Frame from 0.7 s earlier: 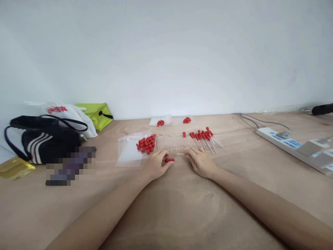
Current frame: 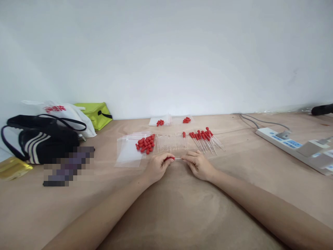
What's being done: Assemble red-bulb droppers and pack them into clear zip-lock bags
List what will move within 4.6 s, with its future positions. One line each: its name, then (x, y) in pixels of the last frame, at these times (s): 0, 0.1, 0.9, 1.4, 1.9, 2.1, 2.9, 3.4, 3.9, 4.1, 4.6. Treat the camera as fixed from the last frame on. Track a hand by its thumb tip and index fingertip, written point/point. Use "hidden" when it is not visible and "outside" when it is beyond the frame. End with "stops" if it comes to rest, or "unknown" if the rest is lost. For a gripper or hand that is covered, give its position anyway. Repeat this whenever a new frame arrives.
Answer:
red rubber bulb: (171, 158) (172, 161) (170, 161) (172, 164) (171, 164) (170, 160) (192, 136) hidden hidden hidden hidden
red rubber bulb: hidden hidden hidden hidden hidden hidden hidden hidden (146, 146) (153, 147) (166, 160)
clear glass dropper tube: hidden hidden hidden hidden hidden hidden hidden hidden (192, 147) (187, 152) (178, 156)
left hand: (172, 159)/(175, 160) (173, 161)/(176, 162) (174, 162)/(176, 162) (173, 165)/(174, 166) (174, 166)/(176, 166) (172, 162)/(175, 157) (169, 161)/(169, 159) (156, 150)/(154, 148) (149, 145)/(147, 146) (153, 148)/(152, 149) (167, 161)/(168, 160)
right hand: (186, 161)/(179, 161) (186, 162)/(179, 161) (181, 162)/(178, 163) (184, 163)/(183, 166) (182, 164)/(183, 167) (182, 160)/(181, 162) (191, 137)/(193, 139) (191, 140)/(192, 138) (197, 153)/(194, 151) (191, 155)/(189, 156) (184, 158)/(180, 159)

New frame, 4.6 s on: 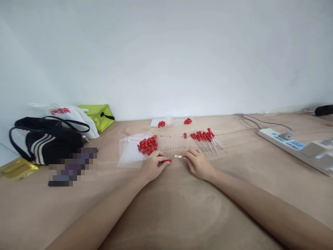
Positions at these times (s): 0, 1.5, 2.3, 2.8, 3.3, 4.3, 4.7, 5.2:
red rubber bulb: (168, 161) (170, 163) (170, 163) (170, 160) (171, 165) (208, 136) (198, 138) hidden
clear glass dropper tube: (180, 157) (178, 163) (178, 162) (180, 160) (180, 164) hidden hidden hidden
left hand: (169, 161)/(170, 161) (174, 164)/(174, 166) (174, 164)/(174, 165) (173, 162)/(173, 161) (176, 166)/(175, 167) (170, 161)/(172, 156) (170, 162)/(171, 158) (158, 150)/(155, 148)
right hand: (186, 159)/(182, 160) (185, 163)/(181, 166) (184, 162)/(182, 166) (183, 161)/(180, 163) (182, 163)/(181, 167) (206, 138)/(207, 137) (195, 138)/(196, 139) (190, 138)/(193, 139)

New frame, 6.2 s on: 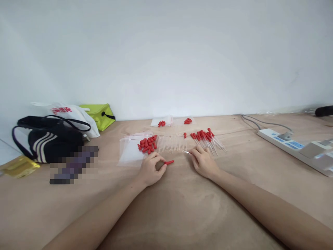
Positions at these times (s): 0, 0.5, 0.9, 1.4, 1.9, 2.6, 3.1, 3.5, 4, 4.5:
red rubber bulb: (169, 162) (169, 159) (172, 161) (170, 165) (170, 164) (168, 160) (199, 138) hidden hidden hidden
clear glass dropper tube: (187, 153) (180, 159) (179, 161) (178, 164) (179, 163) (177, 160) hidden hidden hidden hidden
left hand: (166, 165)/(167, 163) (171, 160)/(172, 161) (173, 163)/(176, 163) (174, 165)/(175, 167) (174, 165)/(174, 166) (172, 161)/(172, 161) (170, 161)/(169, 161) (170, 162)/(170, 161) (168, 160)/(167, 159) (154, 150)/(150, 150)
right hand: (191, 155)/(188, 155) (184, 161)/(182, 163) (185, 162)/(179, 163) (183, 165)/(180, 167) (185, 163)/(183, 167) (183, 162)/(181, 163) (197, 138)/(199, 140) (187, 140)/(190, 141) (193, 141)/(193, 141) (187, 141)/(189, 143)

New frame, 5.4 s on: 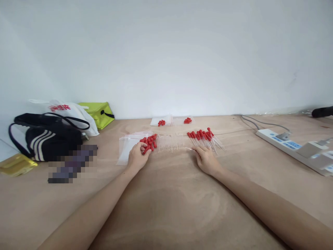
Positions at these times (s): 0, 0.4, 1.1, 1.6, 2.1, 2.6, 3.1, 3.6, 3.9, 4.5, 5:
red rubber bulb: (146, 149) (171, 157) (172, 161) (171, 163) (170, 163) (170, 163) (197, 140) (193, 138) hidden hidden hidden
clear glass dropper tube: (191, 149) (183, 154) (179, 160) (178, 162) (179, 162) (179, 162) hidden hidden hidden hidden hidden
red rubber bulb: hidden hidden hidden hidden hidden hidden hidden hidden (152, 148) (149, 147) (165, 159)
clear glass dropper tube: hidden hidden hidden hidden hidden hidden hidden hidden hidden (182, 144) (179, 157)
left hand: (149, 149)/(147, 147) (170, 158)/(174, 156) (173, 161)/(176, 164) (175, 163)/(174, 165) (173, 165)/(175, 166) (175, 164)/(175, 165) (168, 160)/(169, 153) (169, 161)/(170, 159) (155, 150)/(154, 150) (151, 148)/(152, 144) (168, 160)/(168, 160)
right hand: (197, 153)/(191, 151) (187, 156)/(184, 157) (184, 161)/(180, 163) (181, 162)/(178, 165) (184, 161)/(183, 165) (181, 162)/(180, 165) (196, 141)/(195, 139) (192, 138)/(193, 139) (184, 139)/(185, 137) (189, 144)/(188, 141) (185, 160)/(181, 161)

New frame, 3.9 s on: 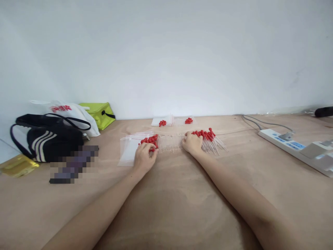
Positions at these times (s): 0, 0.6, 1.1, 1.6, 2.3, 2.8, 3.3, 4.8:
red rubber bulb: (153, 149) (150, 148) (167, 160) (169, 161) (168, 166) (169, 165) (205, 136) hidden
clear glass dropper tube: hidden (183, 145) (180, 157) (177, 161) (177, 165) (177, 164) hidden hidden
left hand: (156, 150)/(156, 150) (152, 149)/(154, 144) (170, 160)/(170, 160) (170, 162)/(173, 163) (173, 168)/(173, 168) (175, 167)/(174, 167) (169, 162)/(171, 156) (158, 136)/(154, 138)
right hand: (185, 139)/(186, 137) (191, 144)/(189, 141) (187, 161)/(183, 161) (183, 163)/(178, 162) (182, 165)/(182, 169) (179, 164)/(177, 168) (203, 137)/(203, 135) (183, 141)/(184, 141)

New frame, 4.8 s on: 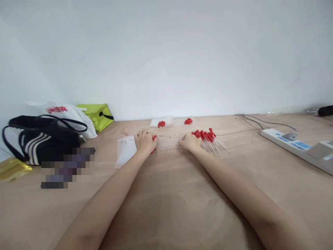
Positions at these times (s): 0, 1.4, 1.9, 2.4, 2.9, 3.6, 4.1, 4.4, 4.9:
red rubber bulb: (153, 138) (171, 163) (170, 167) (171, 167) (181, 145) (210, 137) hidden hidden hidden
clear glass dropper tube: (181, 142) (180, 162) (180, 166) (179, 167) (190, 150) hidden hidden hidden hidden
red rubber bulb: hidden hidden hidden hidden hidden hidden hidden (150, 150) (157, 158)
clear glass dropper tube: hidden (181, 144) (181, 144) (181, 144) (181, 144) (181, 144) (180, 143) (184, 145) (193, 156)
left hand: (156, 137)/(153, 139) (172, 164)/(175, 166) (173, 168)/(175, 170) (174, 168)/(176, 170) (169, 165)/(172, 152) (170, 167)/(173, 164) (166, 161)/(167, 160) (153, 151)/(152, 151) (154, 162)/(157, 159)
right hand: (183, 142)/(184, 143) (186, 164)/(181, 166) (185, 166)/(182, 170) (181, 167)/(180, 170) (189, 155)/(186, 158) (207, 139)/(207, 139) (183, 143)/(183, 140) (188, 147)/(188, 143) (199, 161)/(195, 159)

